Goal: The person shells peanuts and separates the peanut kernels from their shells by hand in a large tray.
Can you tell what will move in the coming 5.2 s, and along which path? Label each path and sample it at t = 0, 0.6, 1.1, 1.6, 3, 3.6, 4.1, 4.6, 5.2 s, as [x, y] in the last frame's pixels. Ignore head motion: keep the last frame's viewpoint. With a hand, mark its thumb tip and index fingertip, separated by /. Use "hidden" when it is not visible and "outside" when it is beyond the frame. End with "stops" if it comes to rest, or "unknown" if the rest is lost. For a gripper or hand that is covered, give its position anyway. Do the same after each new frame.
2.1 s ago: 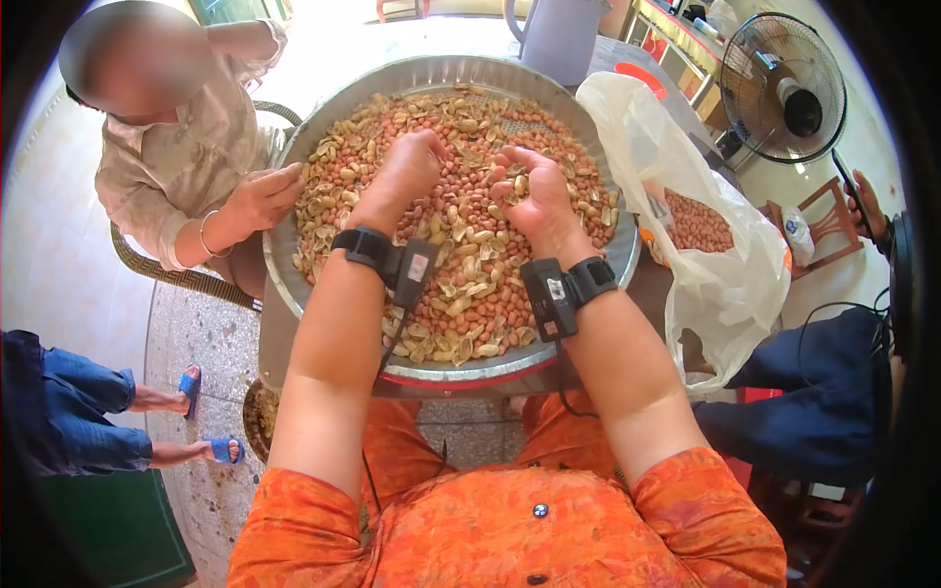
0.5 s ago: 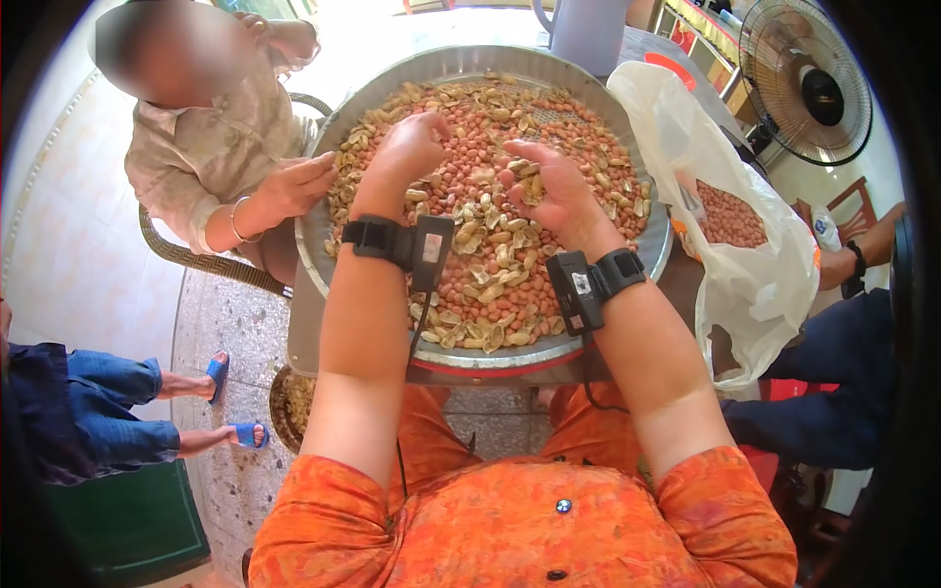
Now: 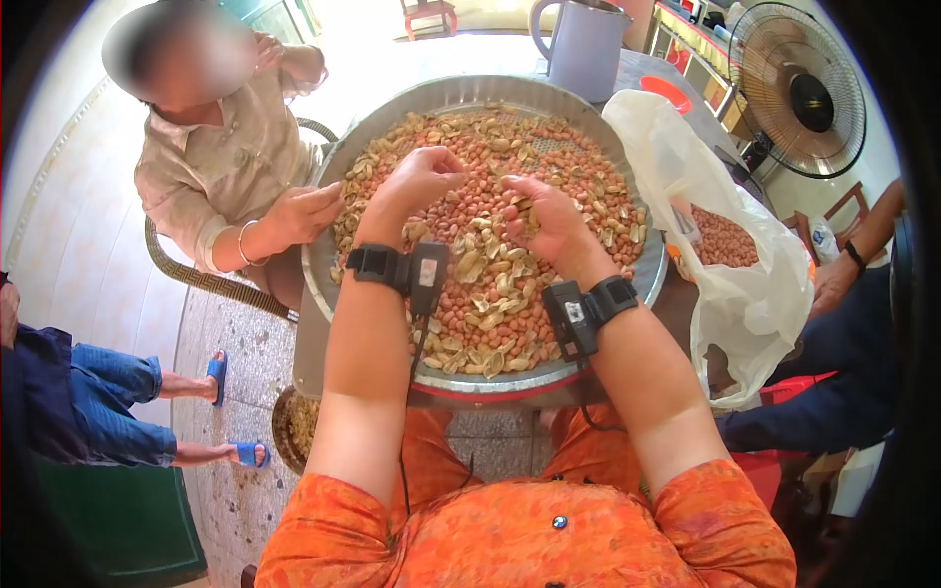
left hand: [460, 178]/[454, 174] [451, 189]/[449, 181] [473, 163]/[477, 153] [453, 159]/[456, 152] [527, 236]/[531, 221] [516, 242]/[521, 231] [451, 182]/[440, 175] [446, 193]/[449, 191] [452, 187]/[453, 186]
right hand: [516, 175]/[508, 177] [514, 175]/[504, 173] [514, 173]/[504, 178] [535, 166]/[517, 169] [497, 184]/[496, 185] [500, 185]/[499, 184] [532, 182]/[547, 162] [529, 208]/[532, 195] [520, 212]/[521, 202]

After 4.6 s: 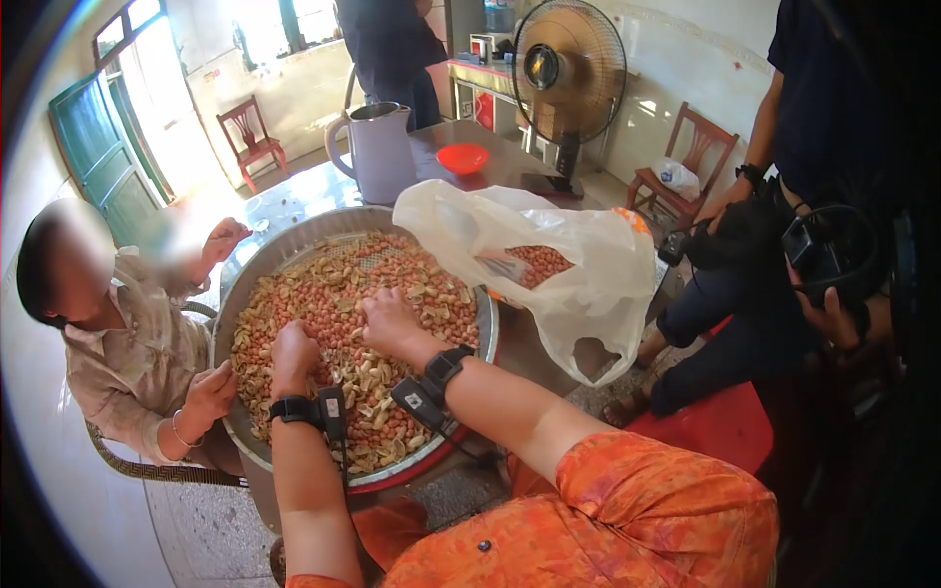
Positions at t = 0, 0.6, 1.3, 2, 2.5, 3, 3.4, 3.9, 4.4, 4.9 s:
looped black cable: [834, 243] [834, 243] [834, 243] [834, 243] [834, 243] [834, 243] [840, 206] [829, 191] [829, 190] [836, 183]
left hand: [308, 337]/[310, 335] [311, 330]/[313, 328] [314, 323]/[316, 320] [326, 328]/[321, 325] stops
right hand: [371, 322]/[371, 310] [365, 328]/[364, 320] [362, 335]/[362, 327] [358, 352]/[359, 340] [464, 461]/[444, 434] [874, 288]/[871, 276] [852, 210]/[852, 222] [833, 182]/[835, 201] [836, 191]/[837, 205] [856, 178]/[844, 176]

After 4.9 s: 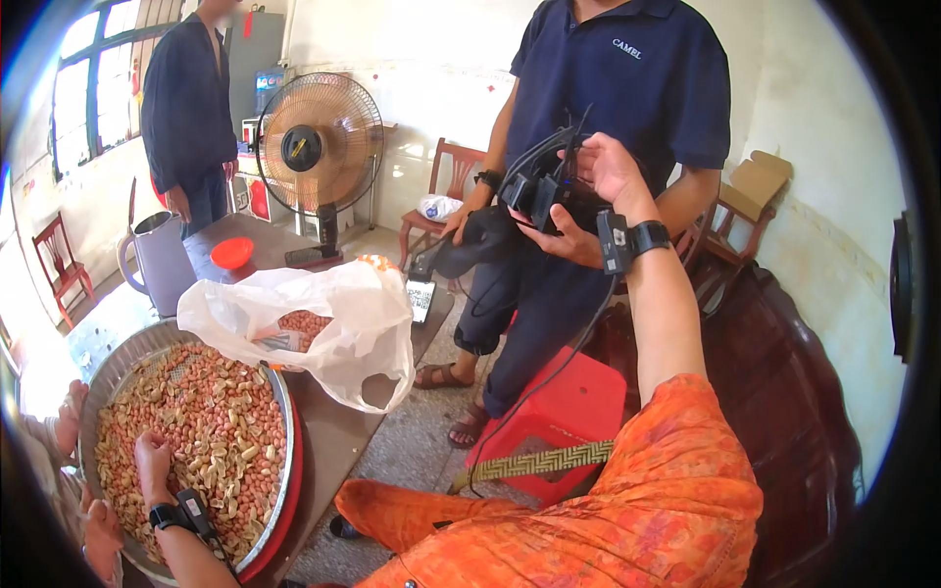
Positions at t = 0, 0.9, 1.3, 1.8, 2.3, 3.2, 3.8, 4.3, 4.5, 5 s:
looped black cable: [550, 150] [549, 163] [546, 165] [547, 169] [548, 167] [541, 177] stops
right hand: [580, 136]/[566, 141] [570, 138]/[566, 142] [567, 137]/[568, 142] [566, 136]/[566, 144] [568, 138]/[562, 139] [596, 165]/[594, 161] [226, 400]/[217, 387] [230, 493]/[214, 460] [229, 481]/[219, 462] [215, 472]/[218, 462]

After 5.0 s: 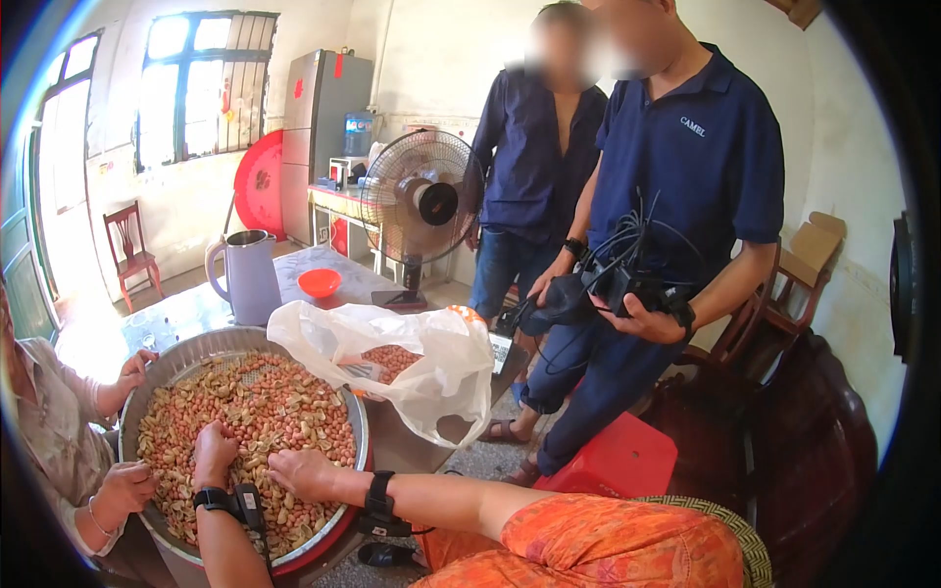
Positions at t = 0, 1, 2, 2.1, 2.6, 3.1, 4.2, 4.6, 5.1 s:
left hand: [230, 437]/[225, 434] [224, 435]/[224, 433] [227, 439]/[219, 437] [228, 440]/[221, 438] [222, 436]/[218, 437] [217, 422]/[212, 428] [251, 450]/[245, 448] [251, 443]/[243, 440] [251, 442]/[249, 435]
right hand: [275, 472]/[280, 464] [289, 449]/[279, 437] [281, 455]/[282, 444] [284, 457]/[282, 444] [281, 452]/[278, 447] [272, 453]/[275, 449] [279, 487]/[278, 475] [283, 482]/[281, 470] [280, 486]/[269, 476]

